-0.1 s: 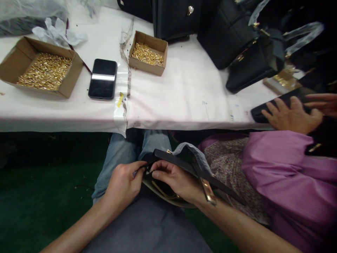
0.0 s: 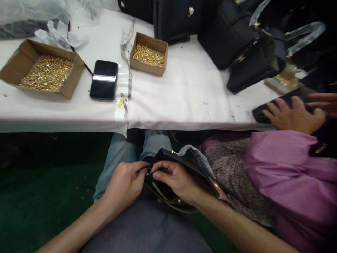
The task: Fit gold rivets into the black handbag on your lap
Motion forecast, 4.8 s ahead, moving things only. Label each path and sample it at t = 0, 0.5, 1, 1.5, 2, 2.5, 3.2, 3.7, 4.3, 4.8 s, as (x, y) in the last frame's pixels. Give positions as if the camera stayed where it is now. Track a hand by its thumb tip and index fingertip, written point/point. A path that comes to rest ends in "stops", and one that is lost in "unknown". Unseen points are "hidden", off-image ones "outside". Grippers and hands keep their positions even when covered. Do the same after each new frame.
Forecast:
black handbag with gold clasp: (176, 186) (180, 192) (182, 191) (183, 192) (184, 189) (179, 186) (177, 182) (176, 182) (178, 182) (177, 179)
small gold rivet: (149, 171) (152, 175) (155, 174) (155, 176) hidden hidden hidden hidden hidden hidden
left hand: (145, 168)/(155, 165) (148, 172)/(152, 174) (152, 173)/(154, 174) (153, 175)/(157, 169) (154, 177)/(163, 171) (156, 175)/(165, 175) (152, 177)/(155, 167) (151, 180)/(160, 176) (155, 180)/(158, 174) (158, 185)/(159, 173)
right hand: (152, 173)/(152, 172) (155, 180)/(154, 176) (159, 177)/(157, 178) (161, 175)/(159, 176) (162, 175)/(160, 175) (163, 173)/(162, 173) (161, 173)/(162, 177) (159, 176)/(163, 179) (167, 175)/(167, 175) (166, 179)/(167, 174)

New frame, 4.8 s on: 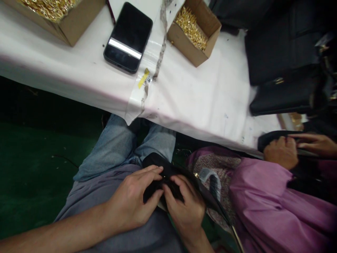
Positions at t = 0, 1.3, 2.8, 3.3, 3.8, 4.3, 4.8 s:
black handbag with gold clasp: (180, 190) (184, 185) hidden hidden (207, 182) (182, 178) (183, 178)
left hand: (158, 190)/(163, 179) (161, 178)/(169, 173) unknown
right hand: (165, 184)/(168, 179) (173, 177)/(175, 171) outside outside (199, 166)/(205, 162) (174, 158)/(178, 152) (171, 158)/(173, 153)

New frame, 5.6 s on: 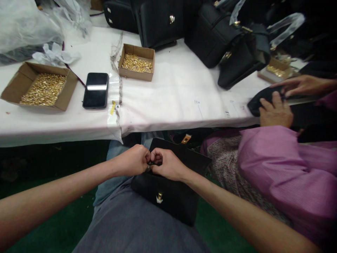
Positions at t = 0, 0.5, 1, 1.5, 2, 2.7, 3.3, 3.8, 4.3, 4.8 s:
black handbag with gold clasp: (168, 186) (167, 187) (166, 188) (163, 189) stops
left hand: (144, 167)/(144, 168) (144, 167)/(145, 169) (142, 172)/(145, 173) (142, 174)/(144, 172) (142, 172)/(144, 172) (147, 179)/(144, 178) (143, 180)/(148, 176) (145, 183)/(142, 183) (140, 180)/(138, 183) (140, 177)/(138, 182)
right hand: (153, 169)/(152, 163) (152, 170)/(151, 164) (150, 173)/(152, 167) (149, 175)/(150, 168) (147, 172)/(148, 168) (150, 177)/(152, 169) (152, 181)/(153, 176) (150, 180)/(152, 172) (150, 180)/(150, 170) (149, 181)/(147, 173)

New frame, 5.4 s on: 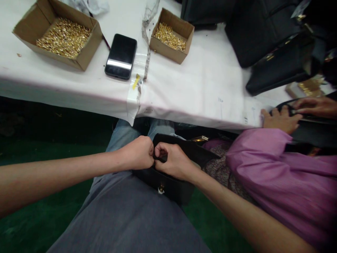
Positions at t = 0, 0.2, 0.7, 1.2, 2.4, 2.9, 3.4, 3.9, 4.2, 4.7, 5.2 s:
left hand: (149, 160)/(148, 163) (149, 161)/(147, 164) (150, 163)/(140, 164) (149, 161)/(139, 162) (146, 159)/(139, 161) (145, 160)/(139, 162) (145, 162)/(141, 164) (145, 158)/(139, 162) (146, 156)/(142, 161) (144, 159)/(142, 164) (143, 160)/(140, 164)
right hand: (157, 162)/(157, 158) (157, 162)/(157, 159) (155, 163)/(156, 158) (155, 162)/(156, 159) (154, 161)/(159, 161) (154, 162)/(156, 162) (153, 164)/(156, 166) (152, 158)/(151, 151) (152, 157)/(151, 151) (153, 161)/(150, 162) (152, 161)/(151, 162)

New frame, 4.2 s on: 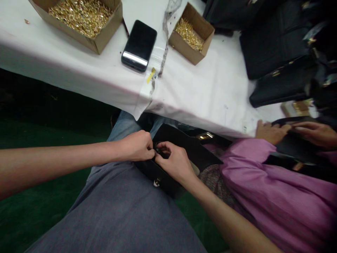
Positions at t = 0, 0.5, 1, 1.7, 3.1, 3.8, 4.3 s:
left hand: (151, 151)/(147, 156) (149, 154)/(147, 159) (148, 155)/(145, 159) (146, 156)/(143, 158) (145, 155)/(143, 158) (145, 152)/(143, 156) (145, 151)/(144, 155)
right hand: (156, 153)/(156, 148) (157, 157)/(155, 158) (156, 157)/(154, 158) (154, 160)/(152, 159) (153, 158)/(149, 157) (154, 155)/(151, 155) (153, 154)/(152, 155)

